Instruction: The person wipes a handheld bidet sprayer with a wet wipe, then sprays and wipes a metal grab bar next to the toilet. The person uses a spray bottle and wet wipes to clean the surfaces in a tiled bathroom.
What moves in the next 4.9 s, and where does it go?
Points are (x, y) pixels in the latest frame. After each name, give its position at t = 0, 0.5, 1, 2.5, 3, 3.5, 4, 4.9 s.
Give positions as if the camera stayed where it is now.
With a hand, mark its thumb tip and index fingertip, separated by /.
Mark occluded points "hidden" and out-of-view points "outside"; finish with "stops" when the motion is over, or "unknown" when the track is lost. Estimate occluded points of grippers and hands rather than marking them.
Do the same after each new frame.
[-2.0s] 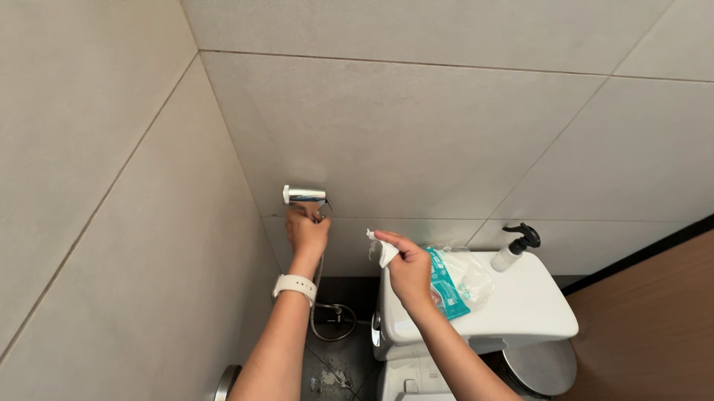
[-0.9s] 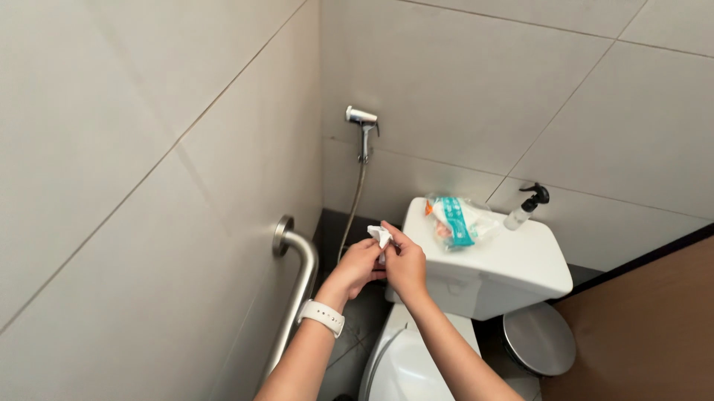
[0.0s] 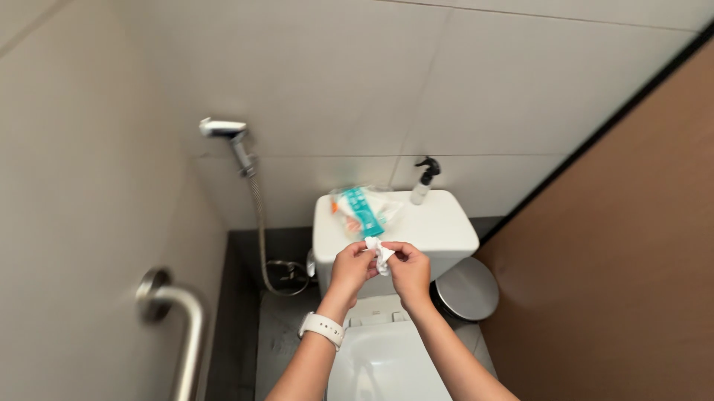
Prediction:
white wet wipe: (379, 254) (384, 238) (385, 237) (402, 317) (372, 239) (365, 233) (364, 225) (375, 222)
teal and clear wet wipe pack: (363, 211) (355, 231) (357, 237) (394, 363) stops
clear spray bottle with black trigger: (424, 182) (424, 182) (424, 182) (424, 182) (424, 182) (427, 191) (421, 207) (357, 264)
left hand: (377, 249)/(375, 243) (347, 241)/(326, 221) (344, 247)/(321, 226) (401, 311)/(383, 307) (372, 239)/(369, 232) (368, 235)/(361, 227) (368, 221)/(344, 212) (309, 244)/(324, 236)
right hand: (383, 253)/(382, 243) (385, 238)/(389, 231) (385, 234)/(390, 228) (407, 315)/(405, 307) (410, 236)/(412, 214) (432, 180)/(437, 184) (425, 183)/(429, 188) (341, 260)/(356, 255)

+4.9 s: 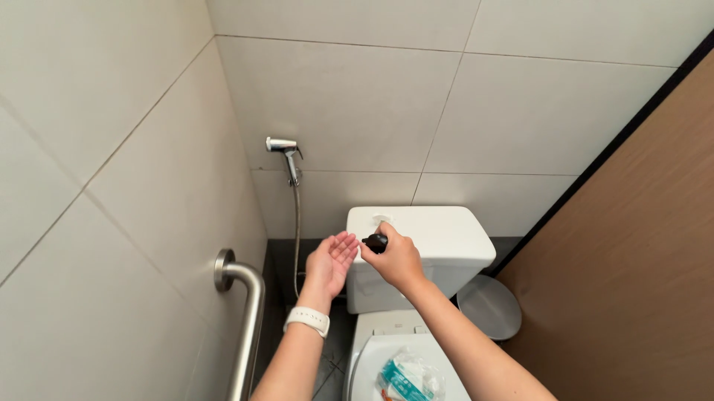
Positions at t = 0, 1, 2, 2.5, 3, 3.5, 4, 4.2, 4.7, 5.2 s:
white wet wipe: (380, 221) (380, 221) (380, 221) (380, 221) (380, 221) (380, 221) (380, 221) (380, 221) (369, 234) (264, 273)
clear spray bottle with black trigger: (376, 244) outside outside (294, 343) (369, 246) (440, 201) (432, 194) (445, 194) stops
left hand: (334, 237)/(347, 233) outside outside outside (259, 302)/(271, 315) (339, 264)/(345, 276) (327, 287)/(334, 270) (312, 274)/(322, 270) (311, 320)/(302, 315) (259, 359)/(234, 337)
right hand: (362, 246)/(375, 244) outside outside (282, 307)/(295, 308) (348, 218)/(357, 217) (433, 183)/(440, 182) (427, 179)/(431, 176) (410, 182)/(416, 174) (377, 237)/(361, 228) (272, 268)/(260, 262)

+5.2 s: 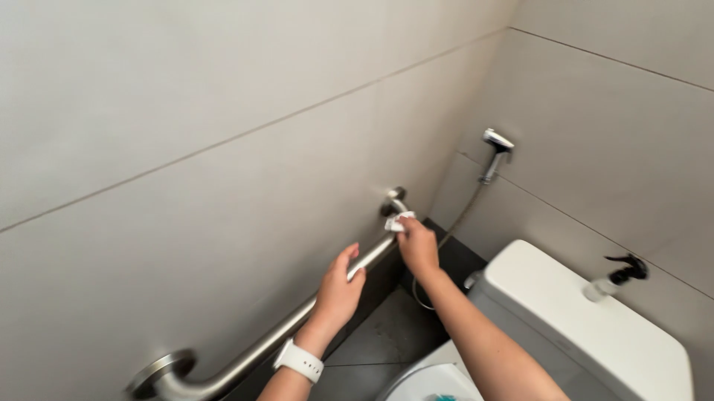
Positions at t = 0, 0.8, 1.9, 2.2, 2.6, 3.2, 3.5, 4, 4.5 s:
white wet wipe: (398, 222) (333, 295) (286, 329) (284, 326) (325, 298) (307, 324) (312, 315) (321, 301) (311, 300)
left hand: (360, 269)/(354, 244) (273, 310)/(278, 302) (236, 336)/(244, 343) (234, 334)/(242, 338) (225, 341)/(231, 344) (225, 340)/(231, 344) (221, 338)/(229, 343) (217, 336)/(225, 341) (213, 339)/(223, 344)
right hand: (400, 229)/(396, 219) (333, 297)/(328, 286) (295, 328)/(279, 323) (290, 330)/(274, 322) (337, 295)/(320, 286) (317, 311)/(327, 302) (327, 297)/(333, 293) (333, 286)/(335, 280) (320, 297)/(315, 296)

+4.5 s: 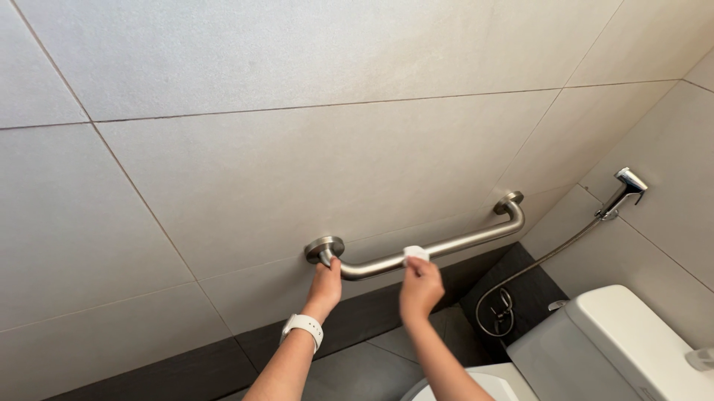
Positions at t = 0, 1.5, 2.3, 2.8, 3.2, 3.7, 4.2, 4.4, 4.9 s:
white wet wipe: (415, 255) (383, 261) (404, 257) (386, 263) (343, 262) (357, 260) (445, 246) stops
left hand: (336, 255)/(331, 268) (327, 257)/(328, 272) (329, 257)/(323, 269) (333, 259)/(335, 272) (307, 270)/(322, 291) (330, 260)/(332, 267) (361, 249)/(359, 252) (361, 257)/(358, 265) (359, 259)/(356, 263)
right hand: (411, 263)/(408, 260) (373, 279)/(359, 260) (393, 261)/(381, 254) (376, 279)/(365, 263) (342, 281)/(323, 273) (343, 278)/(329, 269) (439, 249)/(430, 240) (439, 261)/(425, 248) (440, 254)/(426, 243)

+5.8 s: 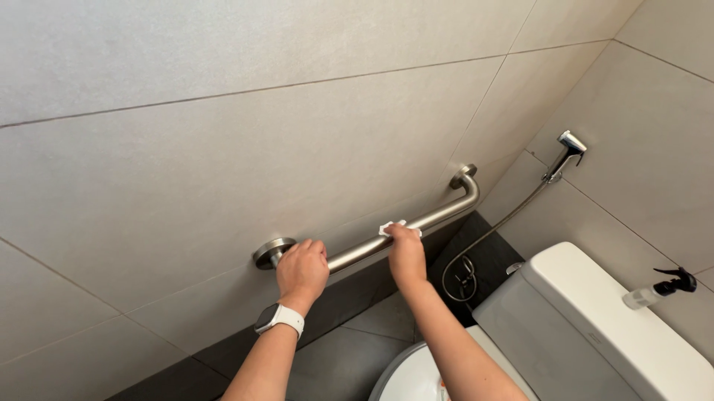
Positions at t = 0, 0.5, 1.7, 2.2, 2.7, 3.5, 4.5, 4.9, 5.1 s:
white wet wipe: (398, 229) (398, 228) (299, 255) (77, 319) outside hidden outside outside (100, 250)
left hand: (319, 254)/(319, 264) (321, 253)/(319, 263) (259, 277)/(264, 269) (48, 321)/(49, 309) outside unknown
right hand: (399, 235)/(384, 230) (396, 238)/(384, 232) (301, 266)/(287, 265) (80, 309)/(71, 294) outside unknown

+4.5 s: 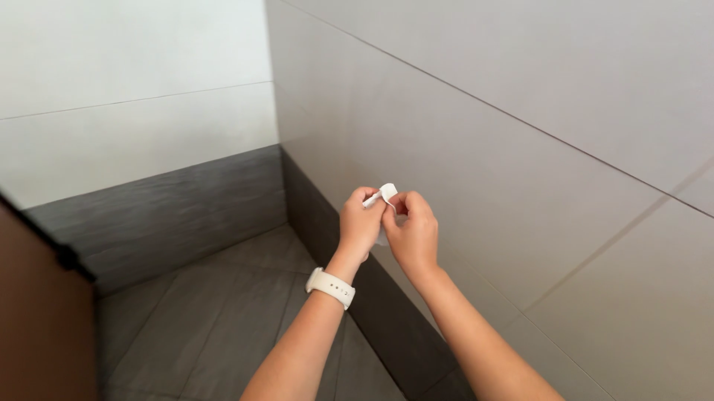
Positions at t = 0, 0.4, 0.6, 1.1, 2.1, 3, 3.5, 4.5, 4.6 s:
white wet wipe: (383, 197) (462, 242) (546, 286) outside outside outside outside outside outside
left hand: (386, 201)/(384, 196) (461, 241)/(458, 225) (533, 288)/(549, 261) outside outside outside outside outside outside
right hand: (389, 210)/(392, 206) (493, 249)/(499, 234) (549, 280)/(552, 279) outside outside outside outside outside outside

